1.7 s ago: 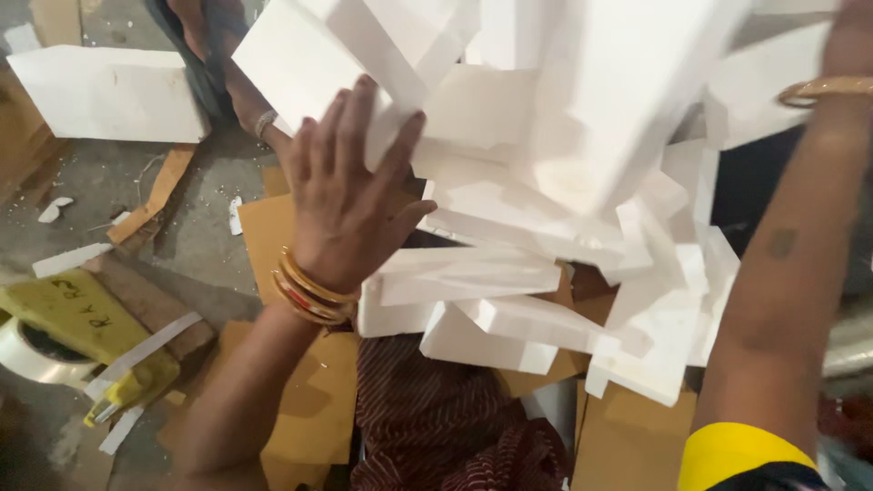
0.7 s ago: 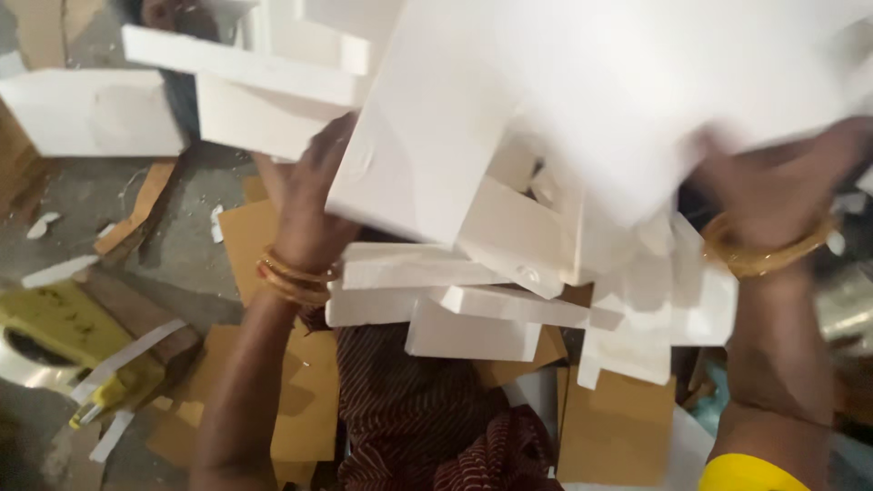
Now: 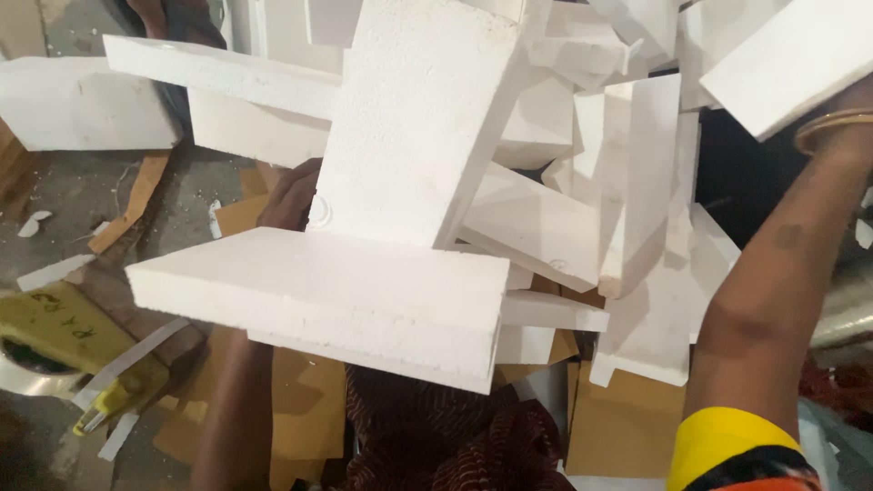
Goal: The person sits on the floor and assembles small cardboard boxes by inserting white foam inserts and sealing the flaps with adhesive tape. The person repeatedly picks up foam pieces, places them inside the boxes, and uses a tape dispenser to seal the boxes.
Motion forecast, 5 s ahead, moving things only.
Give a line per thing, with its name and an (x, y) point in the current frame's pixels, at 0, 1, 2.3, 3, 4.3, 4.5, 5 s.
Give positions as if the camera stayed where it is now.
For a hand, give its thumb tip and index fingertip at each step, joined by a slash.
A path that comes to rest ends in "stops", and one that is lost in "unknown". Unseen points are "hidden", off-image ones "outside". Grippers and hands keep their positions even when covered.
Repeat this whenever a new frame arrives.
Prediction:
white L-shaped foam piece: (327, 300) (327, 300) outside outside (284, 455) (266, 466) (284, 459)
white L-shaped foam piece: (791, 61) (679, 76) (461, 244) stops
left hand: (342, 205)/(331, 169) (260, 182)/(264, 163) outside (300, 473)/(296, 439) (372, 448)/(370, 411) (357, 436)/(352, 416) (294, 412)/(259, 404)
right hand: (789, 60)/(813, 49) (648, 164)/(675, 138) (423, 379)/(397, 336) (368, 336)/(350, 285) (318, 427)/(290, 406) (303, 421)/(261, 423) (320, 430)/(277, 412)

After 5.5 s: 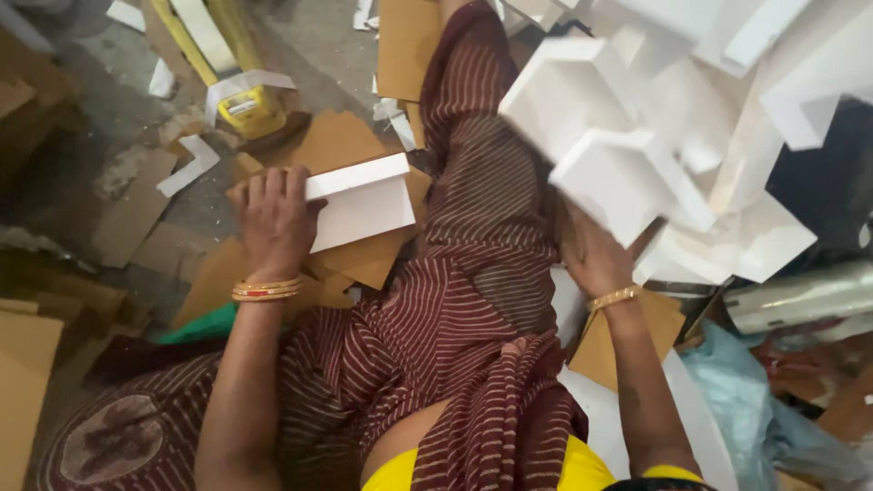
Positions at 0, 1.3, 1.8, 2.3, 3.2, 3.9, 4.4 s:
white L-shaped foam piece: (352, 200) (351, 200) (354, 200) (345, 200) (322, 182) (336, 171) (310, 158)
small brown cardboard sheet: hidden (604, 205) (595, 198) (593, 172) (326, 243) (348, 213) (328, 202)
left hand: (322, 204)/(305, 179) (323, 204)/(304, 181) (325, 203)/(306, 178) (314, 205)/(302, 173) (318, 193)/(302, 163) (319, 202)/(293, 169) (280, 193)/(271, 165)
right hand: (565, 238)/(575, 200) (642, 203)/(625, 182) (601, 207)/(623, 186) (597, 180)/(622, 147) (339, 213)/(325, 200) (371, 184)/(384, 108) (342, 168)/(352, 121)

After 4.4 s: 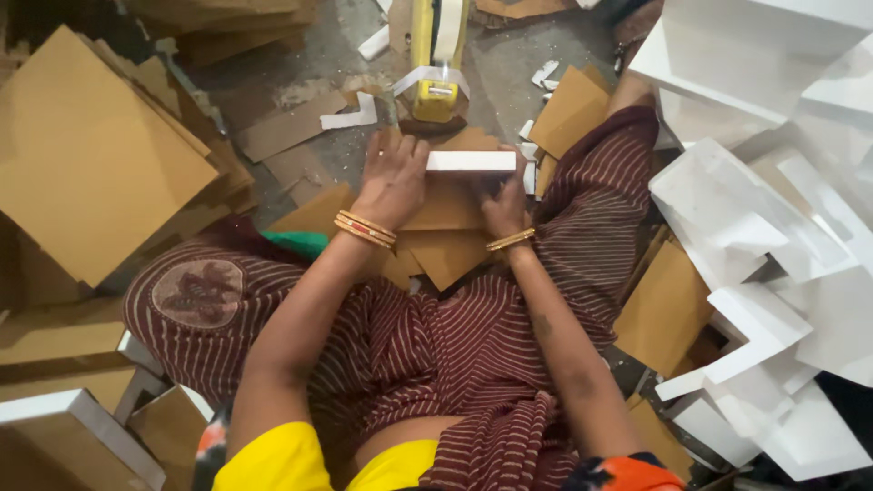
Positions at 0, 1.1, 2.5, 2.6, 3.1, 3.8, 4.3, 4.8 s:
white L-shaped foam piece: (453, 162) (438, 157) (448, 149) (450, 148) (444, 156) (443, 160) (451, 161) (429, 124)
small brown cardboard sheet: (445, 205) (444, 200) (447, 194) (450, 194) (451, 200) (446, 200) (441, 199) (441, 167)
left hand: (415, 177)/(422, 151) (419, 167)/(416, 146) (420, 162)/(416, 135) (413, 160)/(415, 134) (416, 178)/(418, 146) (399, 170)/(417, 146) (409, 160)/(430, 136) (406, 145)/(402, 113)
right hand: (470, 183)/(501, 151) (457, 72)/(452, 76) (487, 223)/(523, 198) (488, 223)/(521, 197) (479, 232)/(512, 187) (464, 134)/(487, 62) (463, 93)/(472, 50) (492, 270)/(487, 204)

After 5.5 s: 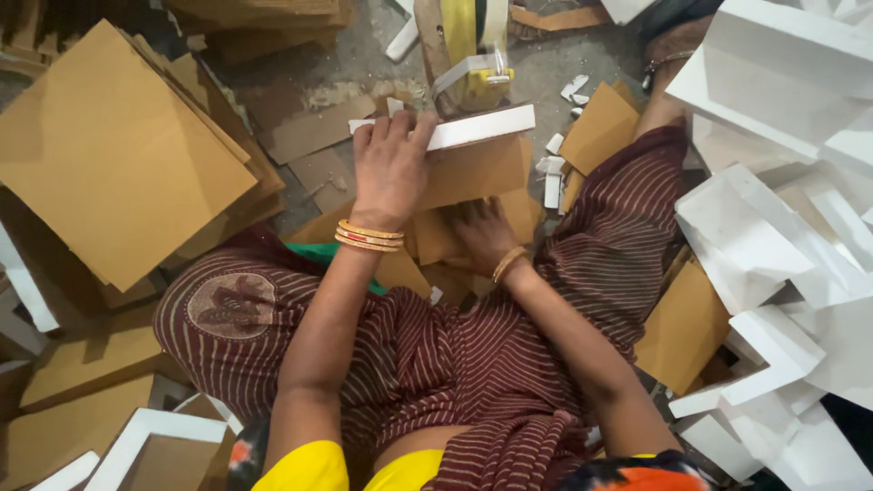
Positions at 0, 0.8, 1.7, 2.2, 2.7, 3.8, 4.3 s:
white L-shaped foam piece: (457, 131) (493, 154) (484, 155) (486, 158) (484, 152) (478, 143) (475, 137)
small brown cardboard sheet: (468, 172) (489, 204) (483, 197) (483, 200) (481, 196) (471, 192) (471, 187)
left hand: (430, 151)/(431, 122) (457, 174)/(467, 135) (450, 168)/(461, 139) (445, 170)/(461, 140) (448, 170)/(462, 139) (448, 164)/(453, 132) (443, 161)/(453, 133)
right hand: (443, 261)/(450, 207) (550, 180)/(536, 172) (503, 92)/(499, 66) (499, 100)/(495, 73) (519, 58)/(507, 68) (511, 160)/(508, 163) (514, 159)/(525, 151)

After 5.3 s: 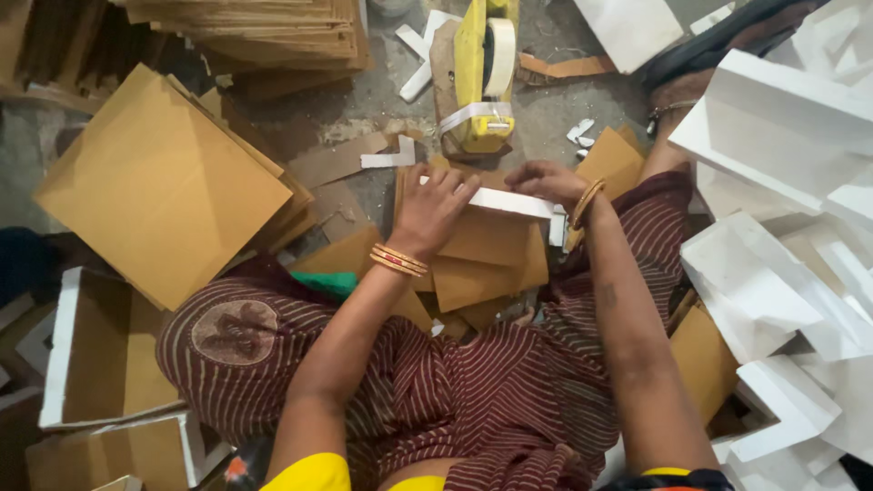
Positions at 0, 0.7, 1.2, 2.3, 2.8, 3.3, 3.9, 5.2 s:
white L-shaped foam piece: (491, 199) (516, 204) (528, 195) (533, 177) (532, 179) (537, 180) (529, 212) (470, 193)
small brown cardboard sheet: (484, 236) (507, 244) (516, 238) (551, 222) (541, 214) (513, 227) (516, 246) (489, 231)
left hand: (452, 210)/(476, 184) (462, 210)/(467, 183) (472, 212)/(472, 185) (498, 183)/(479, 168) (496, 194)/(483, 172) (471, 196)/(475, 161) (481, 218)/(481, 188) (482, 199)/(497, 169)
right hand: (524, 194)/(515, 187) (563, 223)/(556, 194) (512, 112)/(508, 117) (491, 203)/(486, 199) (496, 211)/(491, 222) (500, 150)/(505, 157) (504, 192)/(509, 184) (560, 221)/(557, 212)

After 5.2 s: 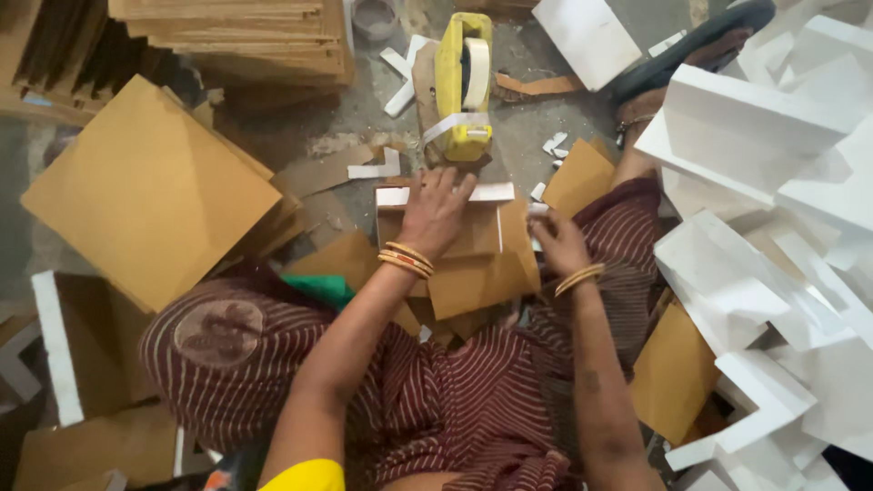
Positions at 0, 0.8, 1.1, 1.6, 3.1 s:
white L-shaped foam piece: (445, 195) (436, 188) (438, 186) (436, 191) (495, 203)
small brown cardboard sheet: (464, 232) (456, 227) (455, 226) (457, 228) (488, 241)
left hand: (456, 201)/(469, 171) (448, 195)/(449, 183) (448, 197)/(451, 182) (448, 201)/(454, 176) (450, 217)/(448, 189)
right hand: (533, 223)/(530, 215) (490, 211)/(486, 212) (490, 207)/(487, 205) (496, 165)/(485, 164) (507, 133)/(501, 127)

